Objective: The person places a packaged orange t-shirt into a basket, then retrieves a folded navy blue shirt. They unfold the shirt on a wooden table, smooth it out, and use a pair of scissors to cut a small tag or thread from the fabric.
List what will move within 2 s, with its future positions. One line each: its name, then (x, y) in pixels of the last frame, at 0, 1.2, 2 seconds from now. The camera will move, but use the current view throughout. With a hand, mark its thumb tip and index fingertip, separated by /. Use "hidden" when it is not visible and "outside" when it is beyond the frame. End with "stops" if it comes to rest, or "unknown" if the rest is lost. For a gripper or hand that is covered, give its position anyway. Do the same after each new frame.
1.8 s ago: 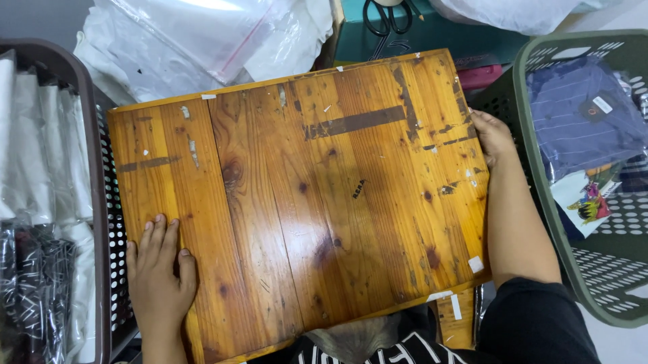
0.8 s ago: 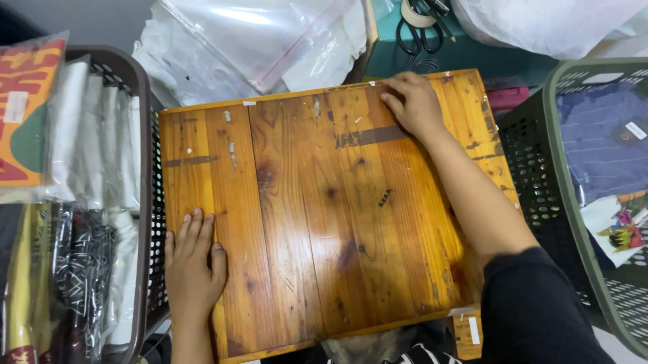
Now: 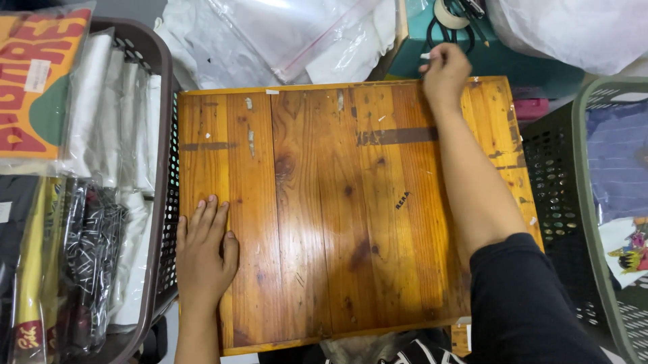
small white piece of tape: (425, 56) (379, 119) hidden
left hand: (229, 235)/(225, 203) (236, 247)/(228, 243) (235, 241)/(234, 241)
right hand: (438, 51)/(430, 55) (383, 116)/(383, 108) (402, 109)/(401, 109)

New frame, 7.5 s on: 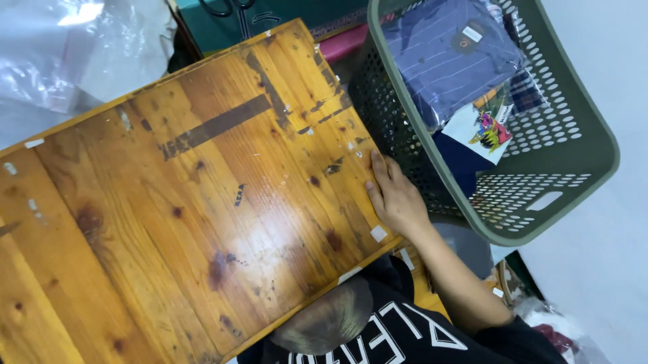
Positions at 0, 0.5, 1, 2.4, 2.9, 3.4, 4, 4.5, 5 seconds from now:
navy blue shirt with printed panel: (473, 142) (473, 142) (473, 149) (448, 221) (200, 245) (180, 272) (162, 281) (155, 265) (165, 257)
right hand: (367, 182)/(369, 151) (403, 198)/(394, 184) (478, 143)/(489, 108) (438, 298)/(415, 265) (272, 312)/(245, 309) (143, 324)/(124, 234) (221, 268)/(191, 227) (336, 178)/(324, 160) (198, 248)/(187, 201)

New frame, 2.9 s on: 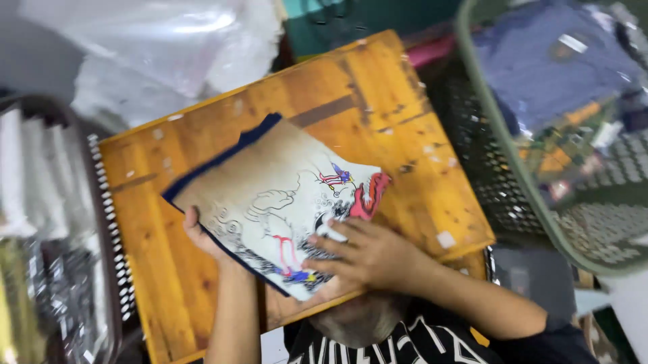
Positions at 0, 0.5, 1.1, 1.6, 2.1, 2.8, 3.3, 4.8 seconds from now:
navy blue shirt with printed panel: (278, 207) (263, 221) (246, 228) (240, 218) (248, 214) (288, 196) (252, 202) (236, 243)
left hand: (211, 209)/(229, 181) (219, 288)/(248, 241) (208, 247)/(175, 220) (141, 298)/(102, 285) (246, 249)/(216, 219) (202, 220)/(192, 188) (133, 150)/(120, 135) (284, 296)/(256, 282)
right hand: (331, 274)/(309, 265) (232, 252)/(229, 181) (296, 224)/(278, 186) (404, 171)/(395, 152) (273, 213)/(271, 172) (520, 177)/(536, 150) (405, 285)/(389, 259) (275, 280)/(252, 270)

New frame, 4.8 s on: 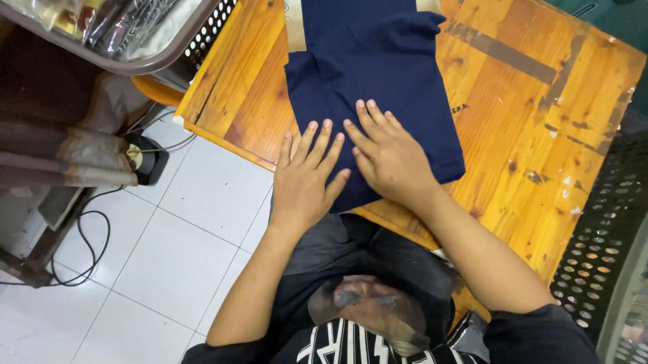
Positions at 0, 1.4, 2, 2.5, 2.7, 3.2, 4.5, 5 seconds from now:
navy blue shirt with printed panel: (370, 81) (354, 100) (356, 106) (367, 101) (372, 101) (368, 103) (375, 94) (383, 88)
left hand: (348, 171)/(341, 134) (167, 150)/(177, 145) (269, 161)/(265, 162) (260, 152)/(249, 112) (255, 129)/(246, 128) (238, 127)/(235, 130) (184, 127)/(183, 123) (420, 146)/(427, 122)
right hand: (354, 151)/(345, 122) (515, 139)/(508, 142) (522, 133)/(519, 138) (486, 111)/(487, 108) (492, 106)/(493, 108) (499, 102)/(498, 106) (500, 159)/(499, 155) (525, 131)/(521, 123)

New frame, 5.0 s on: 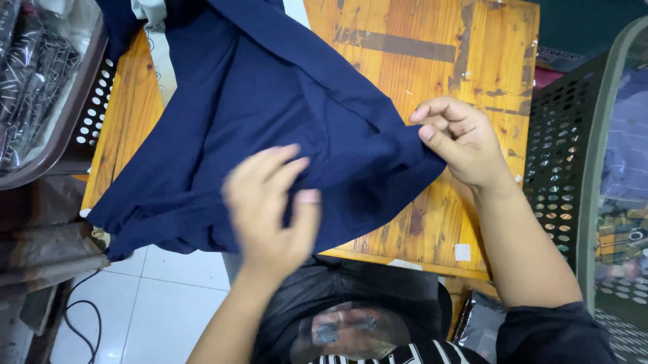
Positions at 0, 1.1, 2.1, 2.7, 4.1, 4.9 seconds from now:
navy blue shirt with printed panel: (268, 126) (252, 78) (248, 26) (249, 31) (248, 74) (248, 74)
left hand: (302, 187)/(302, 161) (352, 138)/(388, 111) (341, 107)/(370, 77) (343, 105)/(373, 71) (346, 89)/(369, 85) (345, 90)/(368, 86)
right hand: (421, 128)/(416, 121) (404, 127)/(395, 103) outside outside (385, 102)/(381, 88) (382, 105)/(381, 92)

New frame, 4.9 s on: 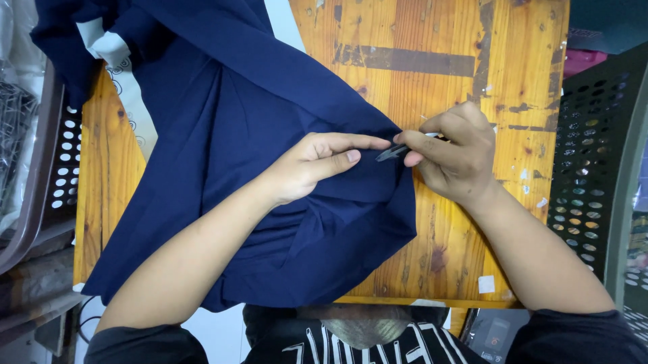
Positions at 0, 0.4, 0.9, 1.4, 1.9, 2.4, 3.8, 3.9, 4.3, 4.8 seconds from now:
small black thread snips: (401, 150) (401, 151) (397, 151) (397, 151) (394, 153) (396, 154) (387, 158) (386, 156) (390, 156) (384, 158)
right hand: (405, 162)/(400, 139) (406, 158)/(398, 136) (402, 161)/(395, 139) (399, 163)/(395, 142) (397, 162)/(391, 140) (399, 165)/(394, 140) (389, 169)/(386, 146) stops

